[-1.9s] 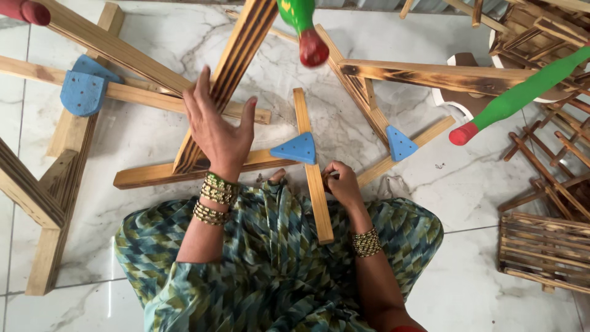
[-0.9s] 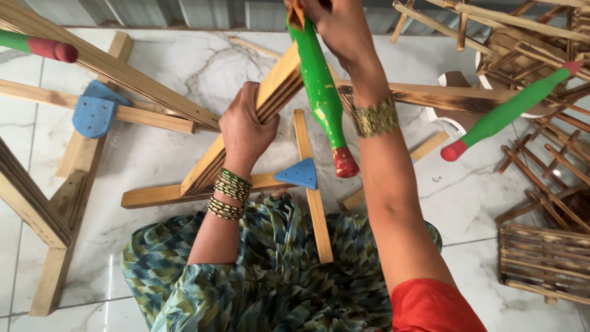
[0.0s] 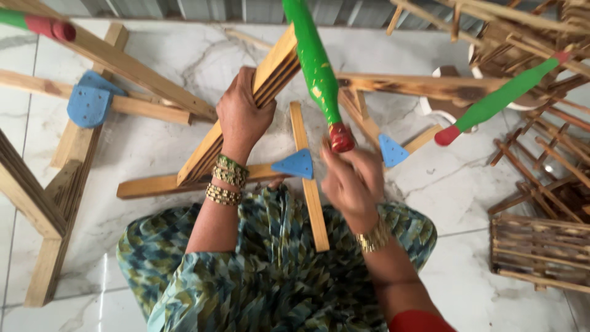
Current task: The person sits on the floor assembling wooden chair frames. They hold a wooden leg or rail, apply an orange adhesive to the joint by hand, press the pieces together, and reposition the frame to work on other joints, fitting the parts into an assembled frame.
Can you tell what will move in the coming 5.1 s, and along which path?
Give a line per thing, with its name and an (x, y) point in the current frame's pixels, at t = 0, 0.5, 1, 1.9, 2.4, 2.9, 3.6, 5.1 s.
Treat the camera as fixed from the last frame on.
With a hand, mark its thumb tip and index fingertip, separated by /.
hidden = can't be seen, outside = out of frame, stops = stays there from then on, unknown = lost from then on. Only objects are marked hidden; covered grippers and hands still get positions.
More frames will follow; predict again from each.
wooden walker frame with green handle: (269, 81) (272, 79) (270, 71) (271, 79) (273, 75) (274, 73) (251, 89) (133, 68)
orange-stained rag: (313, 46) (328, 81) outside (306, 46) (323, 114) (333, 158) (339, 183) (346, 150)
left hand: (268, 94)/(257, 77) (270, 94)/(258, 75) (271, 89)/(258, 71) (271, 94)/(259, 75) (271, 93)/(259, 74) (273, 91)/(259, 71) (238, 145)/(216, 132) (160, 78)/(126, 89)
right hand: (331, 147)/(326, 146) (337, 73)/(336, 70) outside (331, 45)/(326, 42) (341, 102)/(335, 110) unknown

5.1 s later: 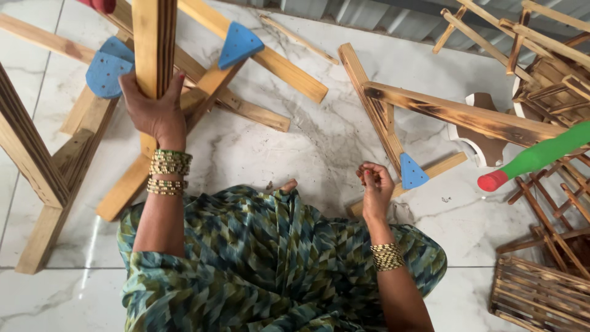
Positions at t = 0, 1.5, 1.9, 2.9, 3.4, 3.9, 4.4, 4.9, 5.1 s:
wooden walker frame with green handle: (155, 55) (264, 41) (193, 96) (155, 81) outside (161, 63) (151, 85) (167, 94) (172, 97)
wooden walker frame with green handle: (452, 113) (452, 113) (452, 113) (452, 113) (452, 113) (452, 113) (452, 113) (444, 112) (429, 108)
orange-stained rag: (363, 173) (323, 148) (246, 150) (212, 142) outside (367, 105) (448, 172) (433, 160) (428, 156)
left hand: (182, 70)/(144, 77) (202, 73)/(191, 42) (128, 34)/(121, 17) (85, 8)/(81, 0) (156, 31)/outside outside (93, 26)/(97, 26) (99, 17)/outside (102, 20)/outside
right hand: (365, 170)/(365, 167) (320, 125)/(312, 133) (236, 124)/(230, 133) (206, 124)/(210, 124) outside outside (460, 174)/(461, 152) (490, 131)/(497, 132) (485, 122)/(489, 124)

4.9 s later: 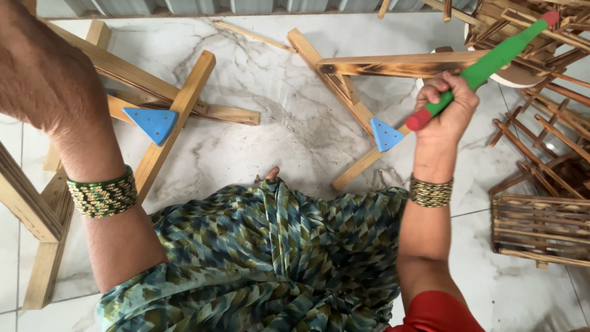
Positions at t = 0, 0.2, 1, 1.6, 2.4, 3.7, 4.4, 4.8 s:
wooden walker frame with green handle: (401, 65) (383, 64) (298, 64) (312, 58) (326, 38) (324, 45) (317, 48) (317, 51)
orange-stained rag: (401, 114) (394, 111) (359, 95) (356, 83) (357, 109) (365, 84) (355, 75) (393, 34)
right hand: (451, 72)/(458, 72) (442, 64)/(446, 65) (384, 71)/(360, 69) (373, 86)/(354, 68) (367, 111)/(353, 89) (380, 88)/(373, 64) (395, 87)/(421, 51) (406, 81)/(398, 55)

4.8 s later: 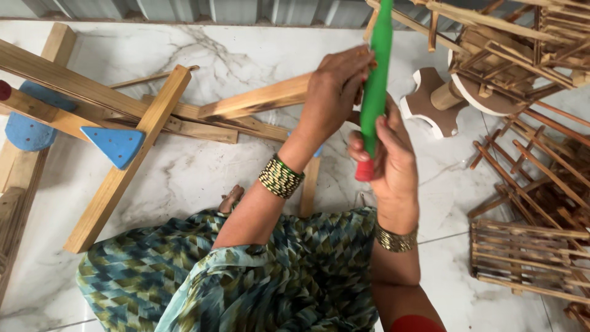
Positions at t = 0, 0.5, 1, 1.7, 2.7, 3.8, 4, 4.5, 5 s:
wooden walker frame with green handle: (272, 97) (313, 88) (322, 93) (323, 95) (324, 95) (319, 95) stops
orange-stained rag: (371, 63) hidden hidden hidden (263, 116) (328, 105) (349, 95) (334, 98) (417, 83)
left hand: (357, 77)/(368, 50) (240, 109)/(242, 99) (290, 112)/(300, 94) (275, 107)/(279, 101) (260, 116)/(259, 112) (277, 115)/(276, 92) (275, 112)/(275, 92) (275, 110)/(274, 93) (284, 113)/(274, 96)
right hand: (382, 117)/(375, 87) (387, 127)/(394, 97) (405, 126)/(410, 101) (401, 133)/(410, 103) (410, 132)/(393, 116) (327, 121)/(319, 101) (346, 109)/(345, 97) (333, 117)/(331, 102) (427, 86)/(422, 81)

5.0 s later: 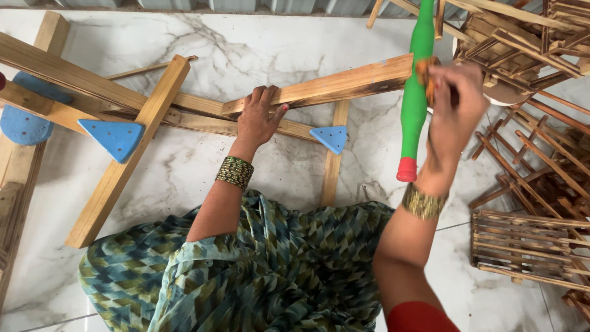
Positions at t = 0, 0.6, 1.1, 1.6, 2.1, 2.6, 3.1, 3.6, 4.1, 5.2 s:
wooden walker frame with green handle: (323, 89) (333, 86) (373, 92) (377, 94) (355, 94) (336, 90) (331, 96) (370, 79) (367, 82) (370, 77)
orange-stained rag: (428, 76) (443, 118) (496, 124) (501, 131) (491, 116) (516, 79) (361, 56) hidden hidden hidden
left hand: (288, 107)/(277, 89) (300, 105)/(284, 82) (220, 113)/(201, 119) (247, 121)/(251, 106) (223, 148)/(215, 132) (202, 160)/(169, 147) (208, 171)/(194, 155) (220, 154)/(199, 140) (222, 156)/(200, 140) (142, 139)/(179, 115)
right hand: (438, 78)/(433, 73) (436, 134)/(452, 103) (494, 136)/(502, 105) (493, 141)/(503, 108) (489, 123)/(486, 85) (477, 105)/(484, 68) (351, 78)/(356, 54) (324, 107)/(317, 81) (235, 150)/(213, 131) (175, 144)/(169, 144)

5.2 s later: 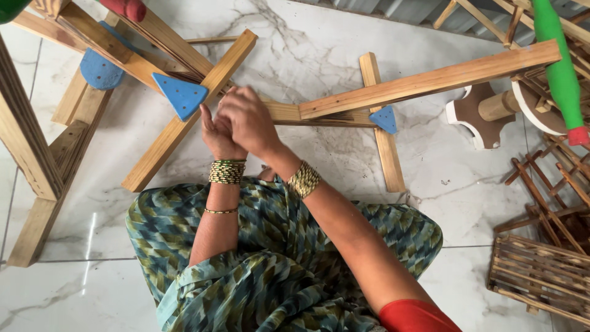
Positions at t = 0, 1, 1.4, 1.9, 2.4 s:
left hand: (198, 106)/(235, 90) (194, 106)/(238, 83) (207, 97)/(246, 83) (251, 106)/(244, 90) (245, 118)/(238, 111)
right hand: (229, 115)/(224, 114) (238, 134)/(235, 122) (269, 134)/(263, 125) (311, 133)/(308, 128) (325, 125)/(326, 122)

